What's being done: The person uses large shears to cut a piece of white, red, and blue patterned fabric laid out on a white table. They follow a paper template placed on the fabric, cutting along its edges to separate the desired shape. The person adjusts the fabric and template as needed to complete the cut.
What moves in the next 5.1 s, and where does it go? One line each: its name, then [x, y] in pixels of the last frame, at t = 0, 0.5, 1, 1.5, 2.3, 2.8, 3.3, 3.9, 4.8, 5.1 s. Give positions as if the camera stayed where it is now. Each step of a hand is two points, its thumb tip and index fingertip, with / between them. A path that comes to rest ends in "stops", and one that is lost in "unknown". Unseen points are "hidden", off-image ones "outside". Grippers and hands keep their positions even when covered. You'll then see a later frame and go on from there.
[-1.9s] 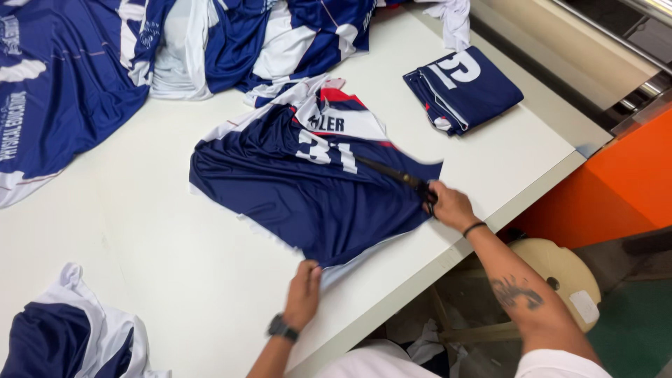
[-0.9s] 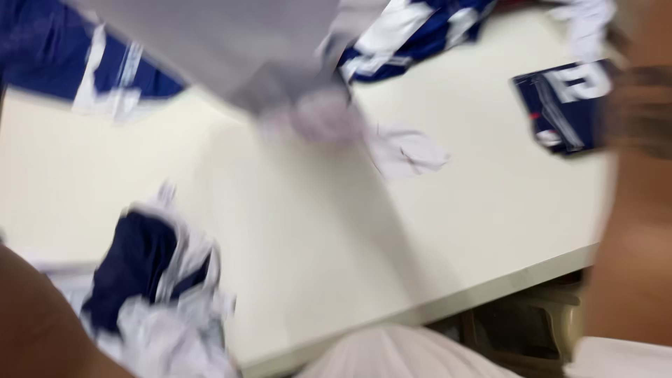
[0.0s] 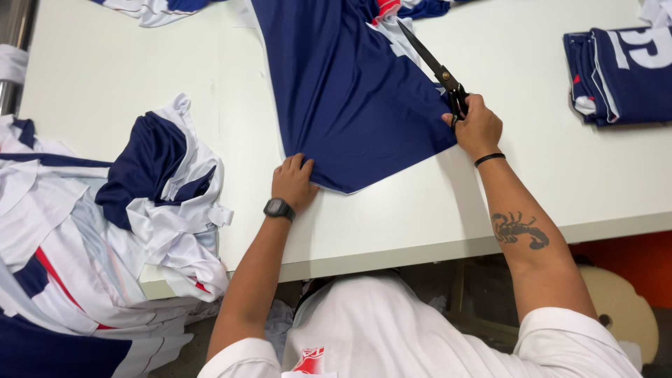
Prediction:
large black shears: [444, 77] [475, 122] [418, 33] [482, 55] [448, 116] [469, 116] [487, 79] [397, 232] [372, 237] [369, 235]
navy jersey fabric panel with number 31: [352, 84] [363, 104] [363, 118] [374, 105] [376, 137] [368, 132] [376, 107] [398, 146] stops
left hand: [315, 185]/[311, 162] [338, 228]/[326, 204] [341, 233]/[329, 215] [347, 228]/[332, 207] [356, 97]/[351, 78] [391, 87]/[384, 63] [325, 173]/[310, 147] [327, 192]/[327, 187] [338, 204]/[337, 193] [337, 204]/[336, 193]
right hand: [442, 116]/[465, 109] [469, 151]/[495, 145] [432, 63]/[446, 47] [480, 93]/[503, 80] [459, 145]/[472, 137] [470, 142]/[487, 139] [478, 110]/[500, 105] [405, 265]/[408, 268] [377, 259]/[384, 271] [374, 258]/[384, 269]

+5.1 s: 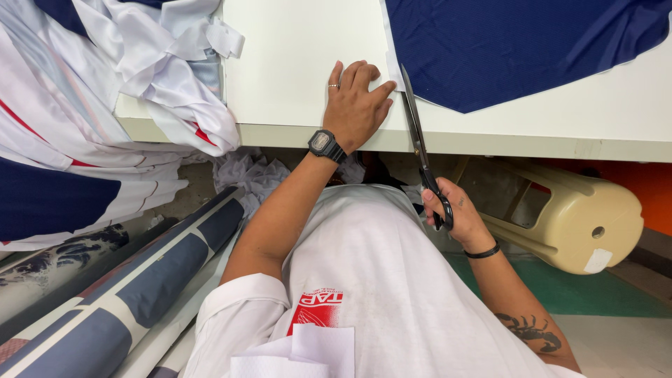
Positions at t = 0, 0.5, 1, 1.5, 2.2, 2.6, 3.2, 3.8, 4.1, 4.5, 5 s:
large black shears: [421, 155] [420, 156] [418, 141] [413, 129] [405, 108] [403, 104] [401, 75] [397, 59] [396, 54] [393, 48] [388, 41]
left hand: [388, 102]/[392, 86] [388, 100]/[392, 84] [388, 99]/[389, 84] [386, 96]/[386, 81] [383, 94]/[385, 78] [383, 91]/[384, 76] [382, 90]/[383, 75] [382, 88]/[383, 73] stops
right hand: [422, 189]/[426, 200] [419, 190]/[428, 203] [421, 176]/[426, 191] [414, 160]/[418, 176] [408, 136]/[413, 157] [403, 133]/[411, 154] [408, 103]/[409, 128] [410, 86]/[410, 112] [405, 82]/[409, 108] [408, 71]/[407, 100] [395, 66]/[403, 92]

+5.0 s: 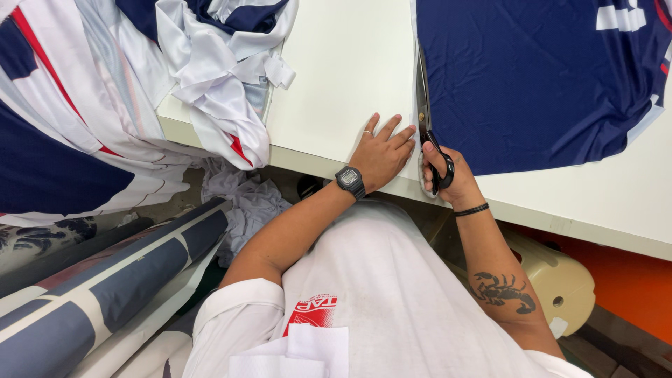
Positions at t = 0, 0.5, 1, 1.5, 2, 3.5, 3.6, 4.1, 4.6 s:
large black shears: [425, 120] [427, 107] [427, 100] [426, 97] [425, 89] [431, 71] [430, 70] [429, 68] [427, 47]
right hand: [428, 142]/[426, 163] [434, 128]/[427, 151] [435, 121]/[428, 145] [434, 115]/[428, 139] [430, 109]/[428, 132] [432, 93]/[425, 121] [431, 92]/[425, 120] [424, 88]/[425, 116] [425, 66]/[422, 98]

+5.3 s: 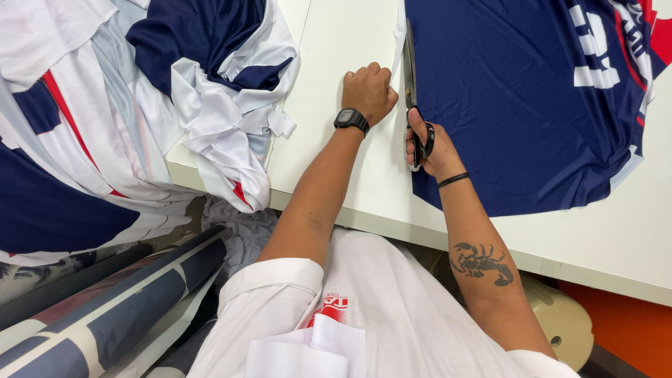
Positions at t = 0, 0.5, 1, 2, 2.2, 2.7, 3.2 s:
large black shears: [412, 92] [412, 86] [410, 73] [409, 67] [407, 66] [407, 59] [405, 52]
right hand: [412, 109]/[409, 137] [412, 102]/[409, 130] [409, 88]/[407, 117] [411, 80]/[409, 110] [407, 81]/[408, 109] [413, 68]/[407, 100] [405, 64]/[406, 93]

